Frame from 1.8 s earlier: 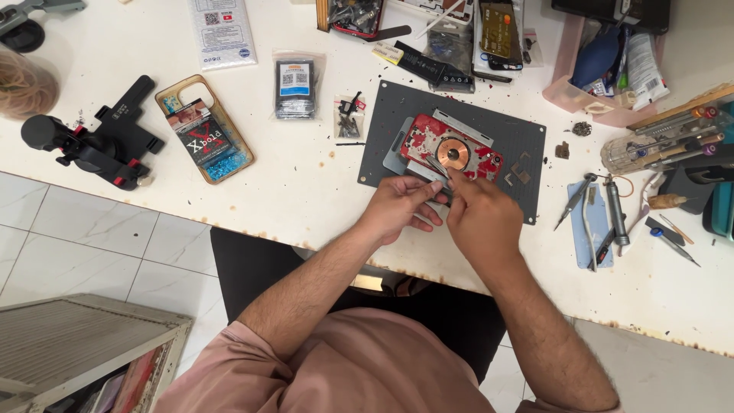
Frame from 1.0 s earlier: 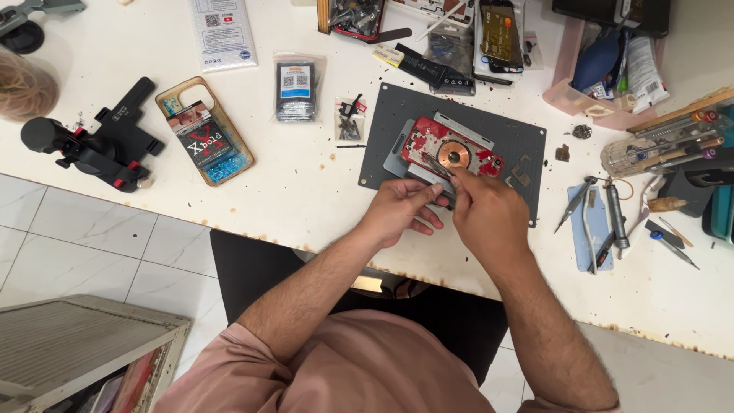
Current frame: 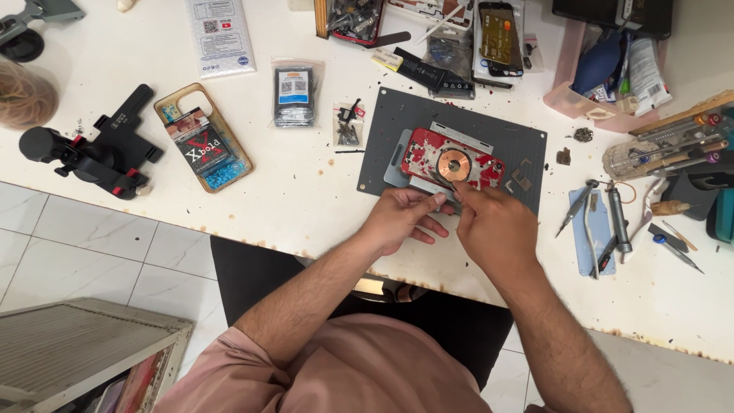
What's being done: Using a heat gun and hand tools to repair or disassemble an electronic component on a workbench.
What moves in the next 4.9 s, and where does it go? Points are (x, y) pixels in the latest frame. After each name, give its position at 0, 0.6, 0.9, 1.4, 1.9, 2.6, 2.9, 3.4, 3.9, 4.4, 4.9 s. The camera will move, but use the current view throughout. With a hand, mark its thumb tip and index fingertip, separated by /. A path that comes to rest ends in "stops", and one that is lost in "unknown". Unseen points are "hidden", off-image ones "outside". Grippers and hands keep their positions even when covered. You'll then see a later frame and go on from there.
red phone in metal clamp holder: (453, 164) (452, 163) (452, 162) (450, 163) (448, 162) (446, 175) (446, 175) (445, 174) (446, 173) (445, 172) (447, 184)
metal scalpel: (447, 184) (445, 185) (442, 182) (499, 125) (479, 132) (514, 175) (497, 174) (462, 157) (454, 157) (449, 155) (454, 147)
left hand: (447, 196)/(446, 205) (446, 194)/(446, 202) (446, 194)/(446, 203) (441, 190)/(441, 201) (424, 176)/(425, 184) (399, 157)/(391, 153) (386, 174)/(392, 157) (418, 175)/(407, 158) (420, 175)/(408, 151) (420, 175)/(407, 152) (422, 183)/(412, 158)
right hand: (464, 195)/(459, 189) (463, 206)/(451, 183) (462, 204)/(453, 183) (494, 140)/(502, 138) (478, 138)/(483, 152) (501, 185)/(497, 191) (495, 174)/(489, 161) (471, 164)/(466, 154) (471, 169)/(463, 157) (470, 174)/(457, 160) (472, 166)/(462, 150)

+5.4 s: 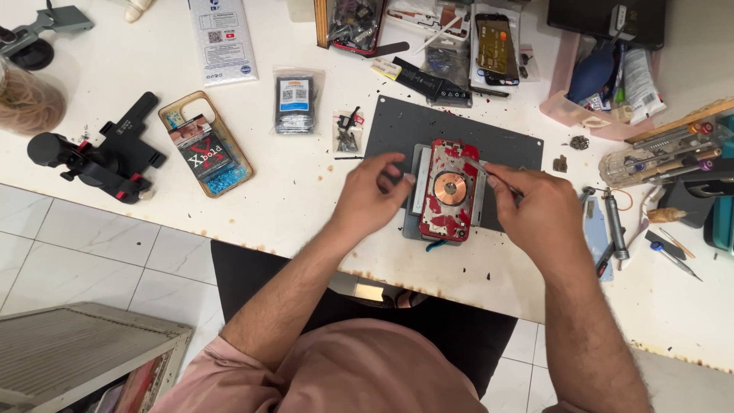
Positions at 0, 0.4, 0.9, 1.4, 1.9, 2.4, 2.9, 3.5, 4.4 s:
metal scalpel: (493, 174) (475, 173) (459, 168) (458, 171) (454, 168) (458, 169) (450, 174) (457, 171) (456, 178)
left hand: (410, 180)/(401, 162) (402, 173)/(401, 164) (419, 190)/(416, 164) (419, 187)/(414, 166) (420, 187)/(416, 169) stops
right hand: (497, 179)/(492, 168) (479, 178)/(474, 164) (476, 186)/(466, 172) (476, 188)/(467, 175) (475, 187)/(463, 175) (475, 188)/(464, 174) (472, 198)/(458, 180) (471, 189)/(460, 178) (477, 198)/(467, 181)

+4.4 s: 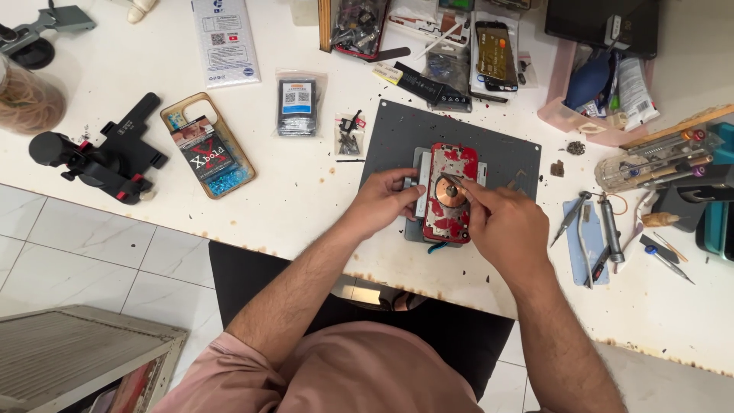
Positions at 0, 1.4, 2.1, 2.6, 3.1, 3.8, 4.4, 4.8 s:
right hand: (477, 200)/(467, 184) (483, 198)/(465, 182) (486, 188)/(477, 175) stops

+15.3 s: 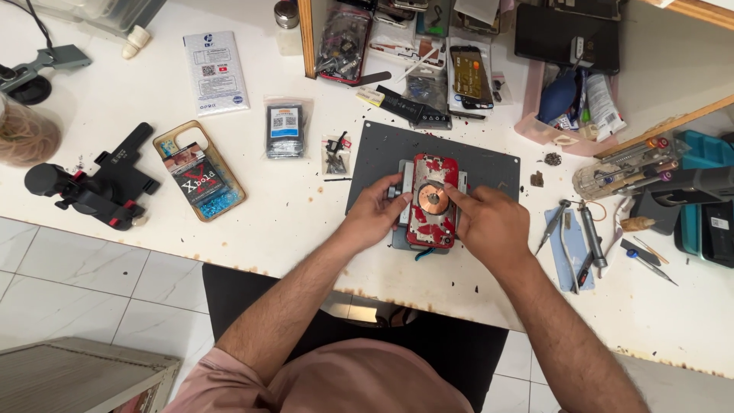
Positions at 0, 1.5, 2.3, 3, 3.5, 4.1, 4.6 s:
metal scalpel: (443, 186) (533, 222) (530, 259) stops
small wooden-handled brush: (638, 224) (638, 224) (639, 224) (477, 178) (458, 180) (452, 179) (452, 179)
left hand: (408, 196)/(404, 180) (386, 182)/(387, 179) (354, 222)/(361, 213) (344, 232)/(351, 224) stops
right hand: (468, 206)/(449, 191) (537, 237)/(538, 224) (636, 220)/(638, 222) (467, 187)/(485, 165) (456, 172)/(451, 168) (447, 170)/(445, 167) (446, 172)/(445, 167)

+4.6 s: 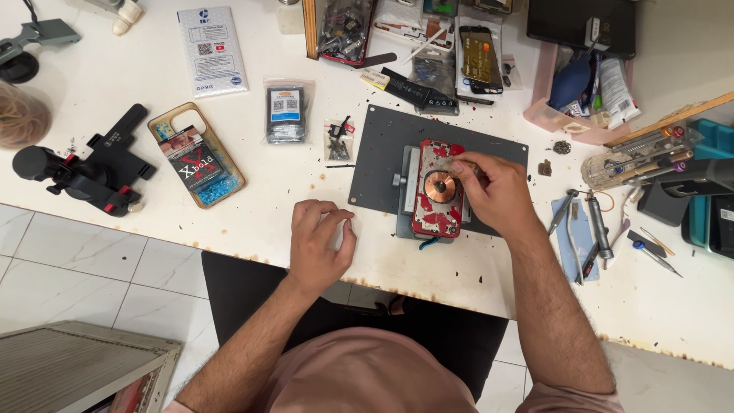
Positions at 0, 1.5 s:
small wooden-handled brush: (462, 169) (637, 222)
right hand: (455, 161)/(454, 156) (620, 216)/(630, 216)

